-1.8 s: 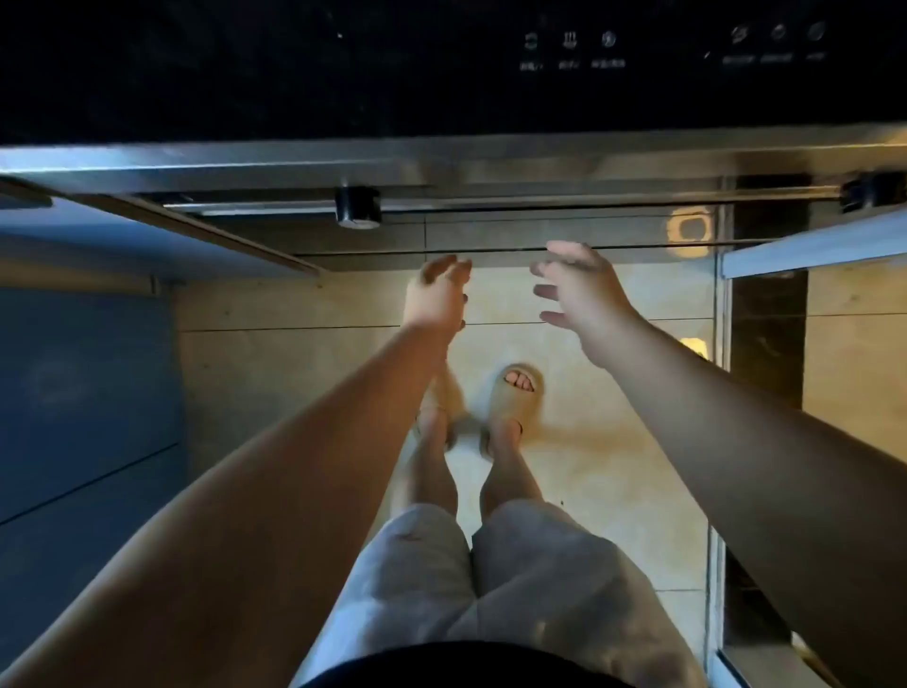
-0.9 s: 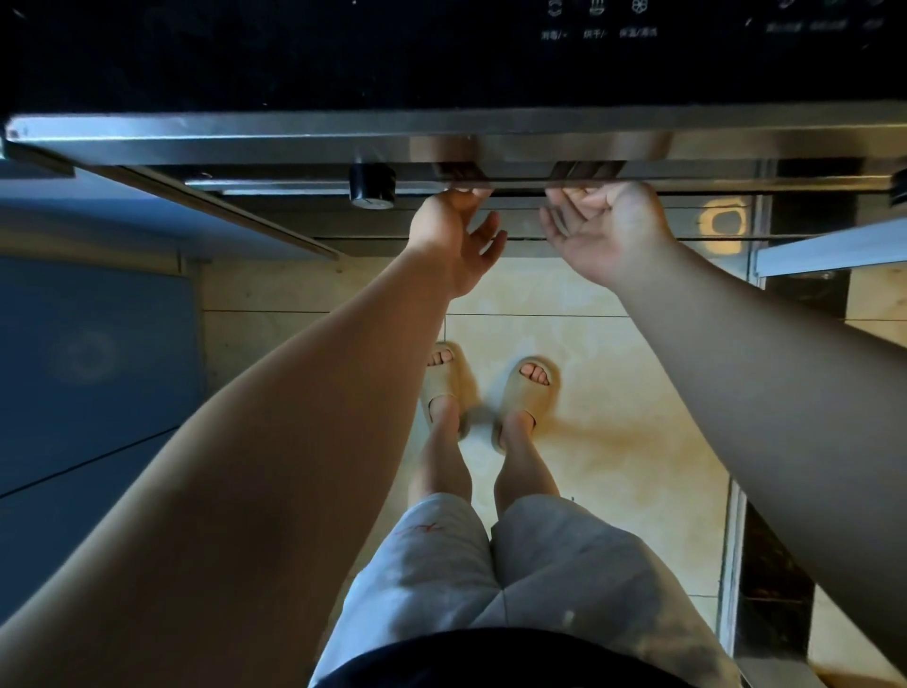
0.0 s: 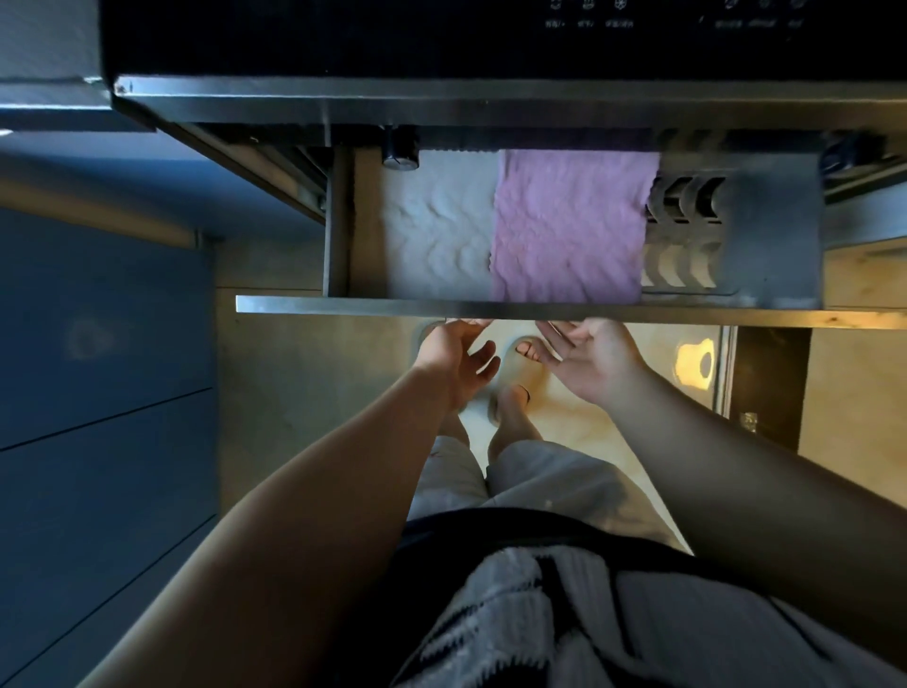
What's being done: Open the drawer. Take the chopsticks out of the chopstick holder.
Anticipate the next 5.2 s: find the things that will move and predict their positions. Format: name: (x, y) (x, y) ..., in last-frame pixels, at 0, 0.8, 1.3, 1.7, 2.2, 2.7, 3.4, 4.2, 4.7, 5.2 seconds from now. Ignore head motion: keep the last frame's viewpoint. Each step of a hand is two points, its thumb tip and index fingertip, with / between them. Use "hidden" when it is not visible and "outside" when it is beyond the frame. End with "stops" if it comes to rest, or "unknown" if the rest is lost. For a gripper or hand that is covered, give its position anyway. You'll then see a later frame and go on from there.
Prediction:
stainless steel drawer: (567, 238) (560, 283) stops
left hand: (484, 335)/(490, 324) (474, 383)/(488, 388) (413, 349)/(390, 312) (281, 476)/(199, 435) outside outside outside outside outside outside
right hand: (568, 342)/(559, 307) (564, 380)/(542, 379) (458, 326)/(459, 266) (334, 426)/(280, 343) outside outside outside outside outside outside

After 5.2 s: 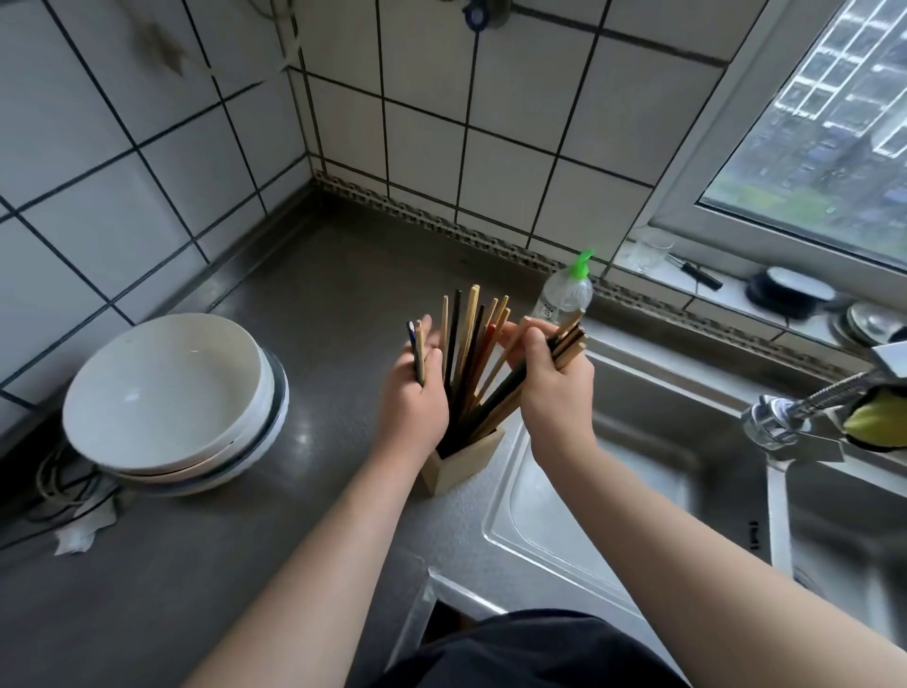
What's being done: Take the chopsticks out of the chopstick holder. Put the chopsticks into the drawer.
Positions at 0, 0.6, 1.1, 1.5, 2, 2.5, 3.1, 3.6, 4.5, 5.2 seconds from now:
small bunch of multicolored chopsticks: (422, 372) (412, 281) (666, 303) outside hidden hidden hidden outside outside outside
large bunch of wooden and dark chopsticks: (517, 380) (635, 320) outside outside hidden hidden hidden hidden outside outside
left hand: (430, 348)/(435, 326) (439, 243)/(447, 209) (699, 264)/(741, 213) outside unknown
right hand: (535, 332)/(518, 324) (686, 246)/(660, 238) outside outside unknown

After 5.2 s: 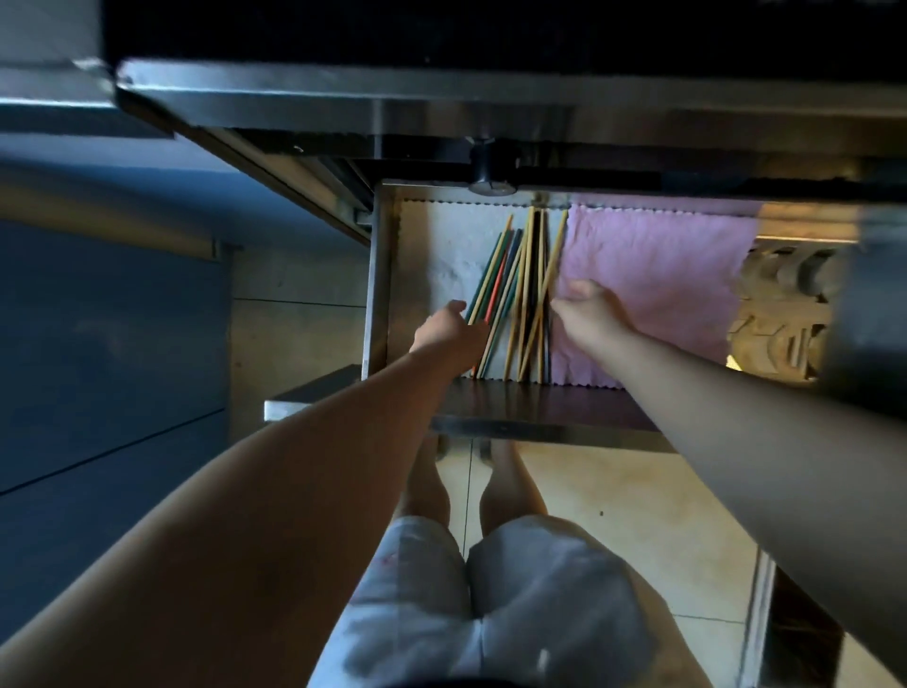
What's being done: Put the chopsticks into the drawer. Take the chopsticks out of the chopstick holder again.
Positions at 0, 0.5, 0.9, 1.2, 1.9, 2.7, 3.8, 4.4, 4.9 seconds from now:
left hand: (487, 316)/(464, 299) (436, 420)/(400, 357) (166, 674)/(85, 580) outside outside outside outside outside outside
right hand: (555, 295)/(566, 279) (534, 407)/(527, 324) (251, 612)/(196, 476) outside outside outside outside outside unknown

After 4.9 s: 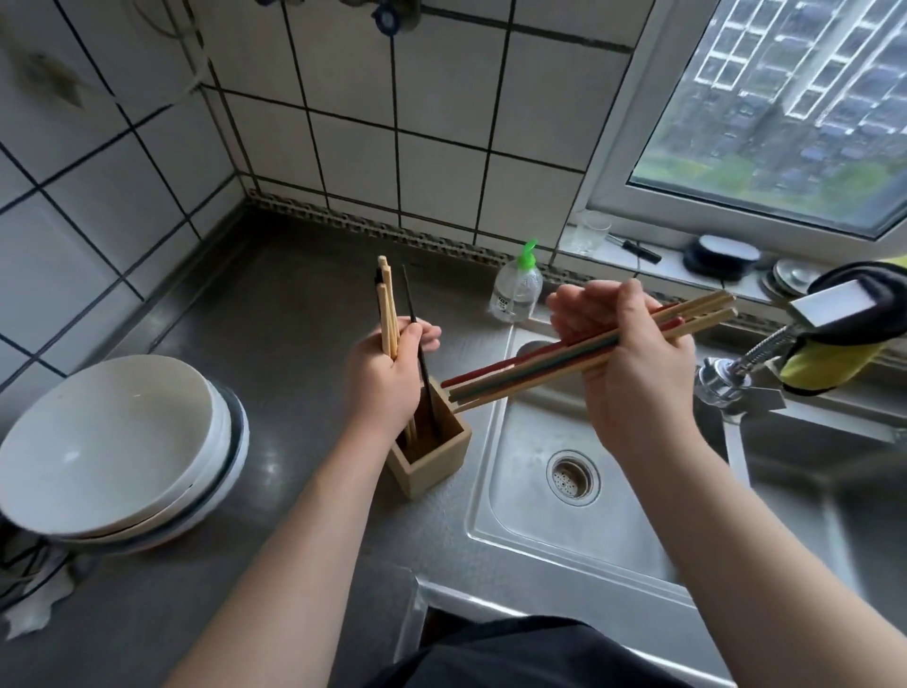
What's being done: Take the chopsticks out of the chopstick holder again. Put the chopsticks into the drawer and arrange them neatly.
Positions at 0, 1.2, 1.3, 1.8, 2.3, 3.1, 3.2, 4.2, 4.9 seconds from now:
bunch of mostly wooden chopsticks: (395, 348) outside outside hidden hidden outside outside outside outside
bunch of red, teal and wooden chopsticks: (588, 350) hidden hidden hidden hidden outside outside outside outside
left hand: (414, 320)/(432, 329) outside outside unknown

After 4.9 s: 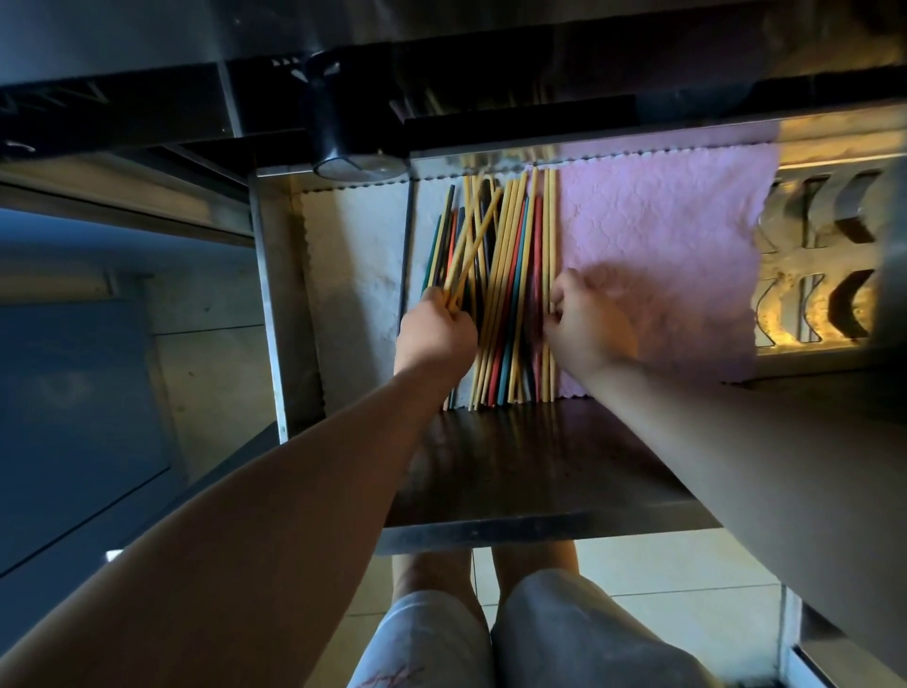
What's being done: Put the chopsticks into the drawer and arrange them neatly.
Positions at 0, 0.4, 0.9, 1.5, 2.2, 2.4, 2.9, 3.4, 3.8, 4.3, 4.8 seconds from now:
bunch of mostly wooden chopsticks: (458, 284) (468, 286) (487, 284) (506, 286) (507, 285) (506, 284) (482, 282) (416, 280) (422, 289) (416, 286) (399, 288)
bunch of red, teal and wooden chopsticks: (541, 291) (548, 287) (556, 284) (592, 287) (580, 282) (577, 282) (561, 277) (550, 284) (527, 297) (502, 290) (482, 288)
left hand: (449, 312)/(454, 313) (479, 327)/(472, 333) (503, 331)/(490, 333) (525, 327)/(515, 333) (527, 322)/(514, 335) (523, 318)/(507, 337) (488, 299)/(485, 319) (418, 311)/(412, 321) (421, 313)/(415, 314) (425, 312)/(417, 324) (401, 317)/(402, 324)
right hand: (553, 311)/(552, 298) (535, 301)/(545, 306) (549, 297)/(552, 306) (578, 300)/(578, 308) (553, 286)/(572, 291) (548, 289)/(568, 291) (539, 291)/(554, 299) (523, 273)/(533, 313) (505, 280)/(497, 298) (480, 291)/(488, 304) (467, 300)/(482, 304)

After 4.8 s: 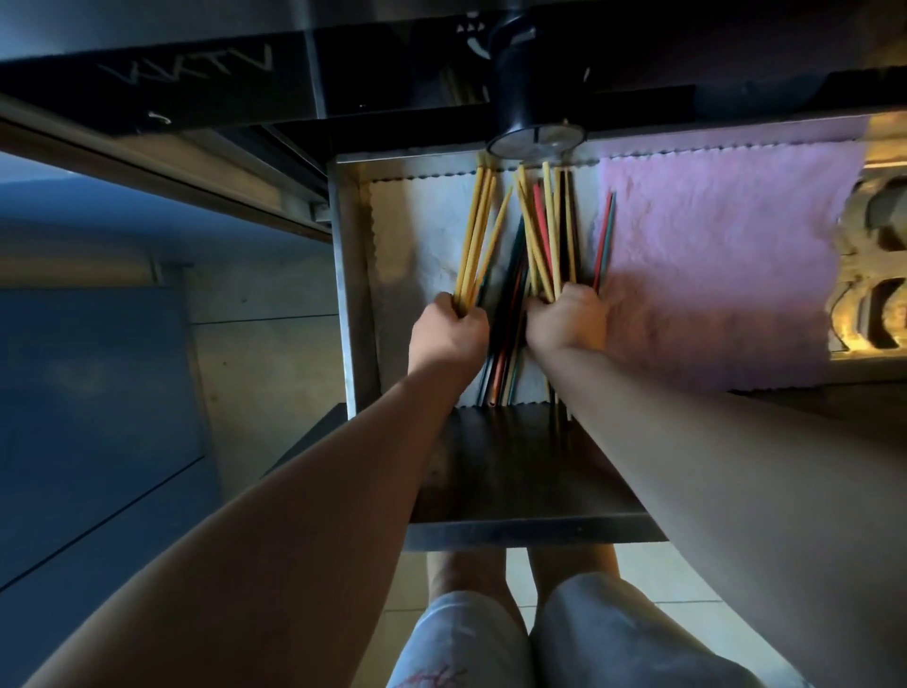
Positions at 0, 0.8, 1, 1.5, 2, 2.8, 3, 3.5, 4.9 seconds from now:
bunch of mostly wooden chopsticks: (469, 281) (516, 281) (518, 284) (531, 279) (527, 282) (557, 273) (554, 274) (501, 284) (499, 285)
bunch of red, teal and wooden chopsticks: (550, 284) (621, 280) (630, 281) (646, 285) (624, 285) (623, 284) (620, 283) (599, 279) (644, 283)
left hand: (471, 310)/(469, 317) (521, 317)/(521, 315) (520, 311)/(518, 314) (529, 318)/(524, 321) (537, 311)/(530, 316) (565, 303)/(549, 308) (574, 302)/(552, 307) (510, 303)/(516, 314) (507, 280)/(499, 302)
right hand: (535, 295)/(547, 300) (594, 277)/(608, 317) (602, 278)/(612, 316) (616, 281)/(619, 309) (603, 289)/(600, 292) (609, 289)/(603, 294) (605, 288)/(602, 287) (583, 284)/(598, 272) (609, 275)/(614, 302)

